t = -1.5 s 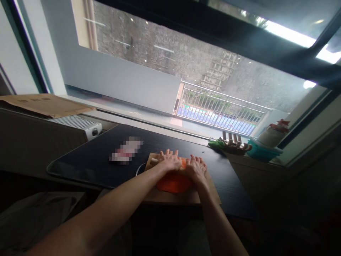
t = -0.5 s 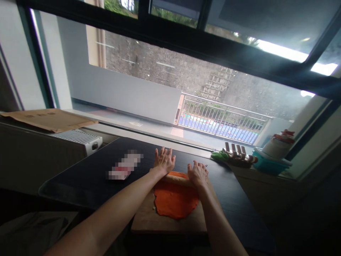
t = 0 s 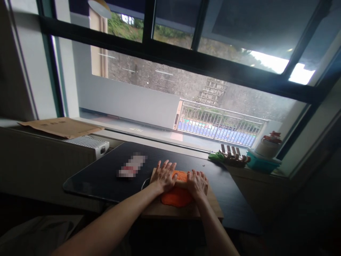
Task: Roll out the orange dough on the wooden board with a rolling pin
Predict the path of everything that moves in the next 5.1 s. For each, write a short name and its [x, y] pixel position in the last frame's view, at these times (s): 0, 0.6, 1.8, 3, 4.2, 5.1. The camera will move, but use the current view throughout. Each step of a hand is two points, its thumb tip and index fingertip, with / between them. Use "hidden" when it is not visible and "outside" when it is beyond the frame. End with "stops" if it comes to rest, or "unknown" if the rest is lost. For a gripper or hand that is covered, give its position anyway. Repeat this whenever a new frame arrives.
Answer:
wooden rolling pin: [180, 184] [181, 175] [180, 175] [179, 176] [180, 172] [183, 176]
left hand: [177, 175]/[177, 165] [179, 160]/[176, 154] [178, 164]/[175, 165] [176, 166]/[174, 166] [176, 159]/[174, 161] [180, 160]/[181, 158]

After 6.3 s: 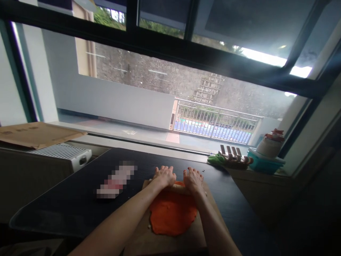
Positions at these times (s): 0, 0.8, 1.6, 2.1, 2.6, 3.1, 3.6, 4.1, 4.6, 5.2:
wooden rolling pin: [177, 189] [175, 200] [174, 196] [176, 188] [175, 196] [175, 190] [174, 191] [169, 196] [173, 205] [173, 206]
left hand: [174, 174]/[173, 171] [173, 189]/[172, 180] [174, 184]/[173, 180] [177, 173]/[173, 168] [173, 185]/[171, 179] [175, 178]/[172, 174] [174, 179]/[171, 177] [159, 198]/[163, 194] [163, 214]/[172, 201] [166, 207]/[167, 208]
right hand: [186, 171]/[187, 171] [186, 189]/[186, 184] [184, 186]/[183, 188] [185, 176]/[186, 178] [185, 189]/[184, 188] [185, 180]/[184, 180] [184, 182]/[183, 181] [180, 181]/[180, 178] stops

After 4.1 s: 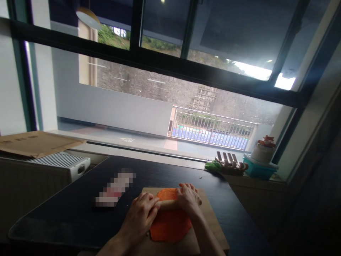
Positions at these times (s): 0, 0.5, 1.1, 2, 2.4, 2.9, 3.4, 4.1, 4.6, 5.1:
wooden rolling pin: [168, 205] [172, 214] [171, 215] [162, 224] [163, 236] [158, 232] [158, 240] [153, 234] [154, 226] [153, 227]
left hand: [158, 206]/[162, 202] [162, 222]/[170, 209] [165, 215]/[166, 217] [142, 240]/[156, 224] [145, 249]/[157, 230] [139, 244]/[149, 229] [138, 253]/[147, 241] [134, 253]/[143, 234] [138, 250]/[141, 230] [137, 252]/[140, 231]
right hand: [179, 188]/[179, 186] [181, 190]/[179, 187] [180, 191]/[181, 185] [178, 192]/[176, 184] [176, 201]/[173, 193] [175, 200]/[173, 193] [178, 202]/[174, 195] [179, 193]/[179, 185] [192, 215]/[189, 219] [190, 215]/[191, 221]

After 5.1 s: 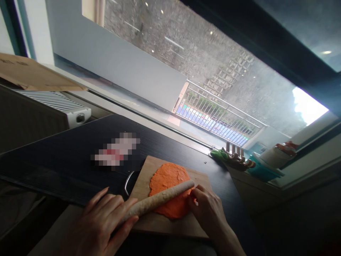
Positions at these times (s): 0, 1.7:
right hand: [192, 196]/[192, 202] [200, 186]/[194, 186]

